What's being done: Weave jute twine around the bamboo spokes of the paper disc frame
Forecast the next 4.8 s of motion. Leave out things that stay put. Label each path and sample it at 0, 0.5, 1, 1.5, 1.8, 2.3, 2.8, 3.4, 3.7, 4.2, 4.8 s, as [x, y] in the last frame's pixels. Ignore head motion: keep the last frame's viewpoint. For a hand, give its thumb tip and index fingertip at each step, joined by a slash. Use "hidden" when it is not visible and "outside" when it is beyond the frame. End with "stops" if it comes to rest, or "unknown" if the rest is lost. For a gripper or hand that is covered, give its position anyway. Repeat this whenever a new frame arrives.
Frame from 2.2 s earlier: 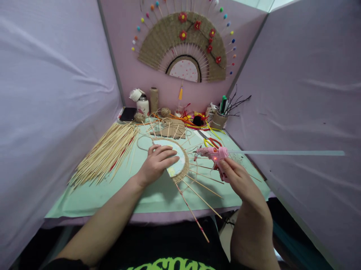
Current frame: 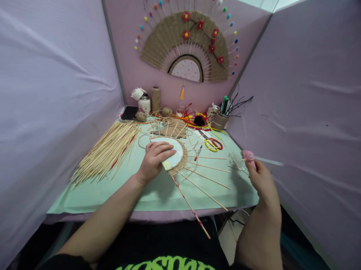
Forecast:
pink hot glue gun: [248, 157] [245, 168] stops
jute twine strand: [196, 157] [196, 157] [196, 150] [198, 151] [198, 151] [205, 147] [200, 150] [203, 149] [207, 144] [202, 147] [197, 146]
left hand: [168, 156]/[176, 152] [172, 162]/[176, 152] [172, 162]/[176, 152] [172, 162]/[177, 154] [173, 163]/[177, 153] stops
right hand: [245, 159]/[243, 163] [233, 154]/[234, 149] [197, 144]/[196, 144] [195, 145]/[195, 147] [195, 146]/[194, 149] [205, 147]/[211, 144] [199, 147]/[197, 143] [200, 148]/[196, 147] [199, 149]/[200, 140] [205, 144]/[201, 145] [194, 148]/[195, 142]

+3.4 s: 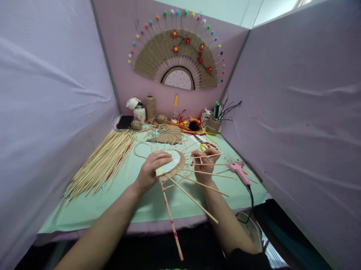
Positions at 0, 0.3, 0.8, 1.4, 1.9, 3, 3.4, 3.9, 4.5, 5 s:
paper disc frame with bamboo spokes: [173, 162] [172, 160] [169, 158] [172, 161] [173, 162] [168, 160] [164, 158] stops
pink hot glue gun: [239, 171] [239, 171] [239, 171] [239, 171] [239, 171] [236, 167] [237, 168] [238, 151] [215, 161] [213, 161]
jute twine strand: [195, 154] [198, 150] [196, 153] [190, 152] [190, 153] [181, 152] stops
left hand: [171, 172]/[174, 159] [170, 171]/[172, 157] [168, 170]/[169, 156] [170, 171]/[173, 158] [170, 172]/[174, 159] [166, 170]/[167, 156] [159, 163]/[159, 150] stops
right hand: [195, 154]/[191, 152] [194, 154]/[194, 146] [199, 149]/[196, 150] [189, 154]/[190, 147] [191, 155]/[192, 153] [229, 163]/[234, 161] [237, 169]/[243, 168] [241, 157]/[231, 156] [215, 166]/[205, 164] [208, 170]/[200, 167]

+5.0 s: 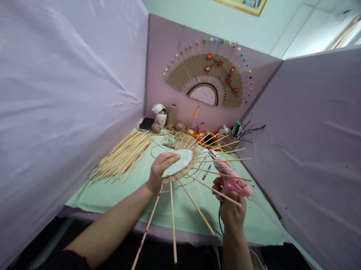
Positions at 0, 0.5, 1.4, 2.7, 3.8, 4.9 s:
paper disc frame with bamboo spokes: [183, 162] [183, 162] [183, 162] [183, 163] [188, 167] [190, 169]
pink hot glue gun: [232, 179] [230, 180] [229, 179] [229, 179] [256, 196] [256, 196]
jute twine strand: [202, 162] [202, 162] [202, 162] [202, 162] [206, 163] [210, 167]
left hand: [176, 167]/[180, 156] [177, 168]/[180, 156] [179, 170]/[181, 156] [176, 169]/[181, 156] [182, 174]/[187, 161] [183, 172]/[189, 162]
right hand: [225, 187]/[216, 182] [224, 188]/[216, 184] [222, 188]/[216, 191] [221, 187]/[214, 189] [213, 172]/[205, 163] [208, 163]/[207, 166]

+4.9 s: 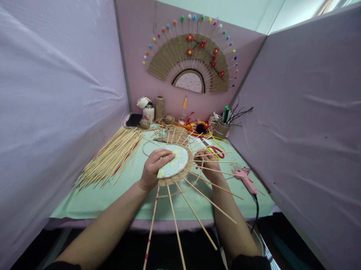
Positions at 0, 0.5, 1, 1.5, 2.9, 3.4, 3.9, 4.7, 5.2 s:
jute twine strand: [199, 157] [204, 154] [216, 155] [209, 154] [199, 158] stops
left hand: [171, 165]/[177, 155] [174, 168]/[178, 156] [175, 167]/[179, 158] [176, 172]/[181, 161] [173, 163]/[177, 155] stops
right hand: [198, 153]/[198, 156] [202, 149]/[204, 154] [225, 148]/[226, 143] [210, 149]/[210, 148] [198, 156]/[197, 157] stops

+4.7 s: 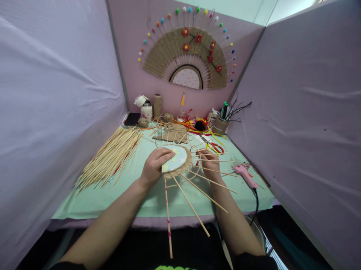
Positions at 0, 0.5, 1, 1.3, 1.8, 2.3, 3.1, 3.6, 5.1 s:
jute twine strand: [199, 154] [197, 153] [201, 152] [200, 153] [201, 154] [201, 153] [203, 153] [200, 161] [206, 163]
right hand: [197, 152]/[196, 154] [197, 152]/[196, 152] [200, 153]/[202, 148] [199, 154]/[201, 151] [200, 155]/[201, 152] [200, 154]/[201, 151] [205, 151]/[206, 150] [190, 159]/[187, 156] [240, 173]/[248, 173]

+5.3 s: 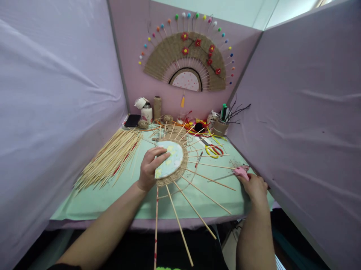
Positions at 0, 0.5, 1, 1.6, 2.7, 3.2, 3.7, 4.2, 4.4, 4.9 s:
paper disc frame with bamboo spokes: [174, 161] [177, 163] [181, 166] stops
pink hot glue gun: [242, 173] [267, 160] [238, 163] [228, 158] stops
left hand: [168, 165]/[171, 154] [171, 165]/[176, 157] [174, 169]/[180, 161] stops
right hand: [238, 176]/[246, 175] [264, 164]/[258, 167] [243, 169]/[235, 175] [234, 164]/[230, 171] stops

